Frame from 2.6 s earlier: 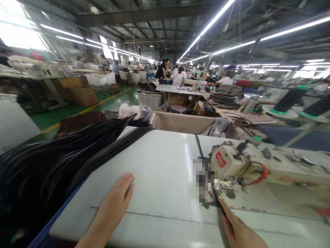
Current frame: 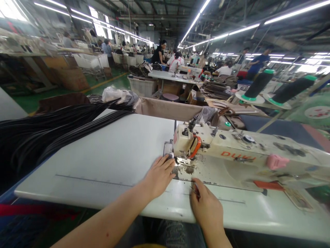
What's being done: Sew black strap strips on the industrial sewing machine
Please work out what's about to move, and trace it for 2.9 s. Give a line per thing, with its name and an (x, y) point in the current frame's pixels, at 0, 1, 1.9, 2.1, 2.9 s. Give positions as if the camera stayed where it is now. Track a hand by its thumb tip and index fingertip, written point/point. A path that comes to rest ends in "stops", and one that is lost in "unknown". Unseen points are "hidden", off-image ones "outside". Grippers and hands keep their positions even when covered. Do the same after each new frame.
black strap strip: (175, 127) (176, 126) (160, 135) (157, 137) (157, 149)
small thread snips: (195, 189) (194, 190) (193, 191) (193, 190) (203, 199)
left hand: (174, 173)/(176, 162) (177, 150)/(182, 144) (169, 161)/(171, 162) (168, 163)/(171, 164) (171, 182)/(176, 169)
right hand: (197, 190)/(193, 179) (198, 191)/(194, 180) (197, 192)/(193, 180) (197, 192)/(193, 180) (202, 196)/(196, 186)

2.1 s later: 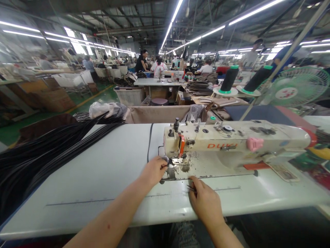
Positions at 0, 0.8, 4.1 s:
black strap strip: (150, 143) (151, 155) hidden
small thread snips: (191, 187) (201, 193) hidden
left hand: (164, 166)/(167, 166) (170, 184)/(173, 171) unknown

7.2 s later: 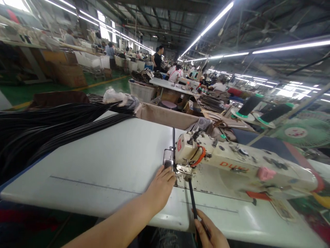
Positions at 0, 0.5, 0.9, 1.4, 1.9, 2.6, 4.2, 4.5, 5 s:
black strap strip: (174, 141) (175, 137) (175, 136) (179, 133) (178, 133) (165, 135) (134, 142) (116, 136) hidden
black strap strip: (194, 208) (190, 208) (178, 198) (176, 193) (176, 191) (180, 187) (175, 174) (175, 170) (175, 165)
small thread snips: hidden hidden hidden (181, 202) (181, 200) (187, 198) (174, 199) stops
left hand: (172, 182)/(177, 178) (171, 179)/(176, 175) (172, 159)/(175, 152) (173, 154)/(176, 149) (173, 155)/(177, 152) (166, 147)/(163, 151) (113, 166)/(114, 163) (78, 156)/(81, 152) unknown
right hand: (196, 218)/(191, 209) (192, 213)/(187, 204) (181, 202)/(176, 190) (178, 196)/(175, 185) (178, 195)/(175, 184) (183, 191)/(179, 187) (179, 196)/(176, 182) (178, 195)/(176, 182) (176, 194)/(175, 180)

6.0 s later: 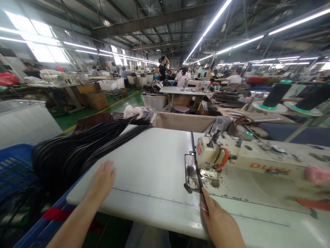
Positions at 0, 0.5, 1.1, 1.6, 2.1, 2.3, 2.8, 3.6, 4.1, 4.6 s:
black strap strip: (199, 176) (200, 185) (201, 187) (199, 178) (196, 164) (194, 154) (194, 146) (193, 141) (193, 140) (188, 143)
small thread snips: (204, 209) (203, 210) (214, 208) (222, 203) (222, 206) (222, 206) stops
left hand: (113, 169)/(112, 162) (194, 196)/(198, 183) (206, 206)/(201, 183) (208, 208)/(201, 183) (207, 207)/(201, 184) (206, 208)/(201, 183) (204, 199)/(200, 180) (201, 191)/(199, 176) (194, 166)/(197, 164) unknown
right hand: (206, 202)/(202, 189) (205, 205)/(202, 189) (208, 202)/(205, 193) (222, 201)/(219, 192) (223, 204)/(218, 192) (223, 205)/(218, 193) (223, 206)/(218, 194) (223, 207)/(217, 195) (225, 208)/(218, 195) (225, 209)/(218, 195)

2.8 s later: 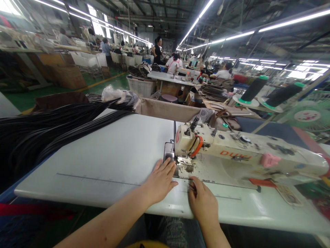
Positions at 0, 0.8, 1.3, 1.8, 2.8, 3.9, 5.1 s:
black strap strip: (175, 134) (175, 129) (175, 128) (170, 131) (157, 137) (152, 155) (167, 194)
small thread snips: (192, 187) (191, 188) (192, 187) (191, 188) (191, 189) (200, 197) hidden
left hand: (178, 182)/(177, 166) (176, 175)/(177, 163) (173, 153)/(177, 151) unknown
right hand: (194, 187)/(191, 177) (194, 188)/(190, 178) (195, 189)/(191, 178) (195, 190)/(191, 178) (195, 190)/(191, 180) (199, 197)/(194, 187) unknown

